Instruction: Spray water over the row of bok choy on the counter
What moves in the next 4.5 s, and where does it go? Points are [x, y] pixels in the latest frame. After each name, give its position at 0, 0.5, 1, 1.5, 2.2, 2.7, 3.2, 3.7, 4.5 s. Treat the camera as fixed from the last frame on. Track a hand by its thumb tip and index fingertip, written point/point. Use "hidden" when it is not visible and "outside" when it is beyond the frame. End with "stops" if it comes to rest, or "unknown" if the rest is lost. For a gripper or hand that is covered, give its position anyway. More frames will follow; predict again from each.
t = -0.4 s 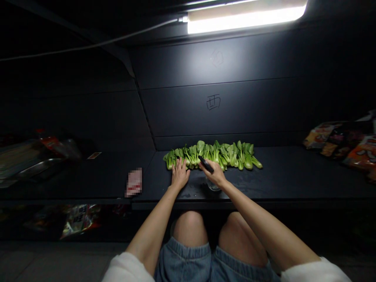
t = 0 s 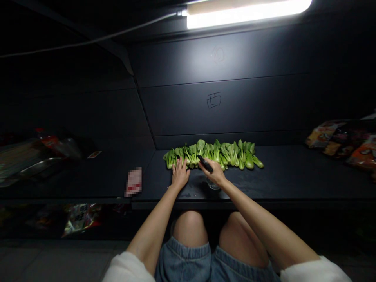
clear spray bottle with black nozzle: [211, 175] [214, 176] [221, 176] [225, 175] [232, 177] [237, 176] [240, 176] [240, 177] [217, 177]
left hand: [188, 170]/[186, 159] [190, 170]/[187, 159] [191, 170]/[189, 159] [192, 170]/[190, 159] [195, 169]/[192, 158] [196, 169]/[193, 158] [196, 169]/[193, 158] [197, 169]/[194, 158] [190, 170]/[187, 158]
right hand: [199, 164]/[199, 164] [200, 165]/[200, 165] [210, 162]/[212, 168] [215, 160]/[219, 167] [221, 161]/[224, 168] [227, 160]/[230, 168] [230, 160]/[233, 167] [226, 163]/[227, 165] [204, 166]/[204, 167]

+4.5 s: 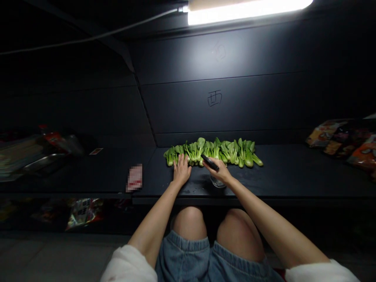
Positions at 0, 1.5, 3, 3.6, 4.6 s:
clear spray bottle with black nozzle: [216, 174] [236, 170] stops
left hand: [189, 167]/[187, 156] [194, 166]/[192, 156] [188, 166]/[175, 150] [187, 165]/[181, 153] [183, 156]/[188, 176]
right hand: [203, 164]/[203, 164] [227, 162]/[239, 148] [199, 170]/[206, 150] [201, 170]/[202, 163] [217, 152]/[213, 170]

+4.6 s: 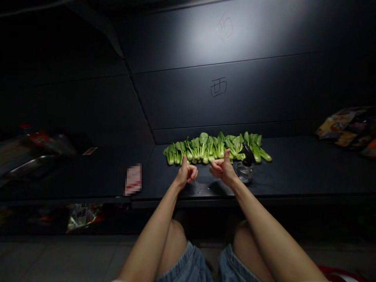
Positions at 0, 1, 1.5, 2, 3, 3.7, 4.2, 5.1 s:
clear spray bottle with black nozzle: [246, 168] [246, 168] [243, 170] [234, 177] [209, 174] [200, 176] [197, 178] [194, 178]
left hand: [185, 155]/[192, 177] [190, 152]/[203, 167] [225, 171]/[226, 165] [233, 186]/[234, 169] [186, 158]/[186, 153] [179, 160]/[182, 156] [172, 162]/[174, 158] [170, 163]/[171, 158]
right hand: [224, 149]/[220, 169] [245, 159]/[260, 153] [234, 157]/[235, 156] [223, 161]/[220, 160] [198, 156]/[201, 161] [190, 157]/[193, 165] [181, 163]/[186, 168] [180, 164]/[183, 169]

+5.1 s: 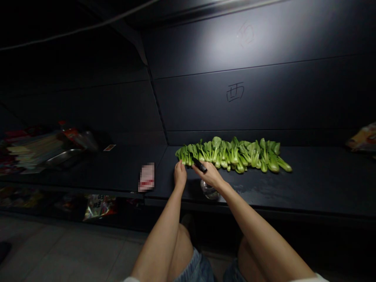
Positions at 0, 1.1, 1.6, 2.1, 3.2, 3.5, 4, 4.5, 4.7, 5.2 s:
clear spray bottle with black nozzle: [207, 181] [225, 180] [234, 181] [244, 181] [256, 179] [256, 179] [260, 179] [261, 181] stops
left hand: [181, 164]/[183, 159] [202, 163]/[202, 157] [210, 163]/[209, 156] [221, 165]/[221, 157] [226, 153]/[225, 148] [230, 156]/[226, 150] [236, 162]/[228, 155] [232, 161]/[233, 153] stops
right hand: [193, 166]/[195, 171] [214, 161]/[216, 168] [223, 161]/[224, 168] [234, 160]/[235, 168] [245, 159]/[245, 166] [246, 159]/[245, 166] [248, 159]/[249, 167] [248, 161]/[249, 169] [247, 162]/[250, 170] [250, 161]/[252, 168]

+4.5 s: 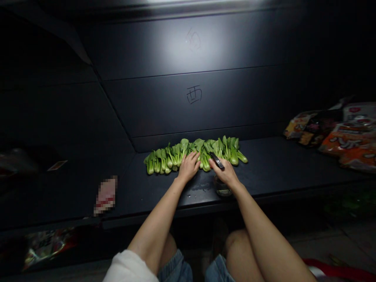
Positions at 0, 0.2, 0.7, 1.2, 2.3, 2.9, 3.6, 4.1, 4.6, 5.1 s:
clear spray bottle with black nozzle: [222, 177] [221, 177] [222, 177] [229, 175] [239, 174] [230, 176] [216, 180] [209, 181] [200, 181] [193, 182]
left hand: [199, 161]/[200, 153] [199, 162]/[199, 153] [199, 160]/[199, 152] [200, 160]/[200, 153] [204, 159]/[204, 151] [202, 159]/[202, 151] [189, 160]/[189, 152] [175, 163]/[175, 155] [168, 167]/[166, 159] [161, 169]/[159, 163]
right hand: [209, 160]/[212, 167] [208, 162]/[212, 168] [211, 160]/[214, 166] [218, 158]/[220, 165] [232, 154]/[232, 161] [219, 159]/[221, 166] [203, 164]/[206, 170] [194, 168]/[197, 170] [184, 168]/[189, 171] [179, 168]/[184, 171]

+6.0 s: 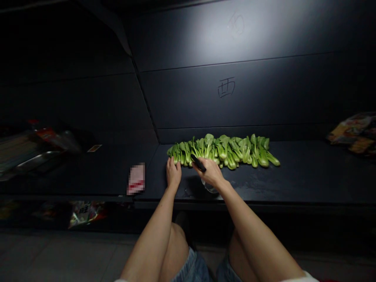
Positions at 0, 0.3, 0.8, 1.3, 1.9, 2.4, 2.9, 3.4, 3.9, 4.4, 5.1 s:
clear spray bottle with black nozzle: [207, 177] [205, 178] [201, 177] [202, 177] [206, 177] [207, 179] [211, 179] [216, 179] [221, 177] [227, 177] [235, 177]
left hand: [177, 162]/[174, 156] [174, 162]/[171, 156] [171, 165]/[171, 157] [174, 163]/[172, 157] [181, 162]/[179, 161] [180, 161]/[178, 157] [180, 161]/[179, 156] [186, 160]/[185, 154] [190, 160]/[189, 154] [193, 159]/[193, 154] [199, 159]/[198, 153]
right hand: [192, 164]/[196, 166] [190, 164]/[194, 166] [186, 165]/[189, 167] [187, 166]/[189, 167] [192, 163]/[194, 166] [191, 166]/[194, 169] [195, 166]/[197, 169] [200, 165]/[202, 169] [210, 159]/[212, 166] [218, 158]/[219, 164] [228, 158]/[228, 165]

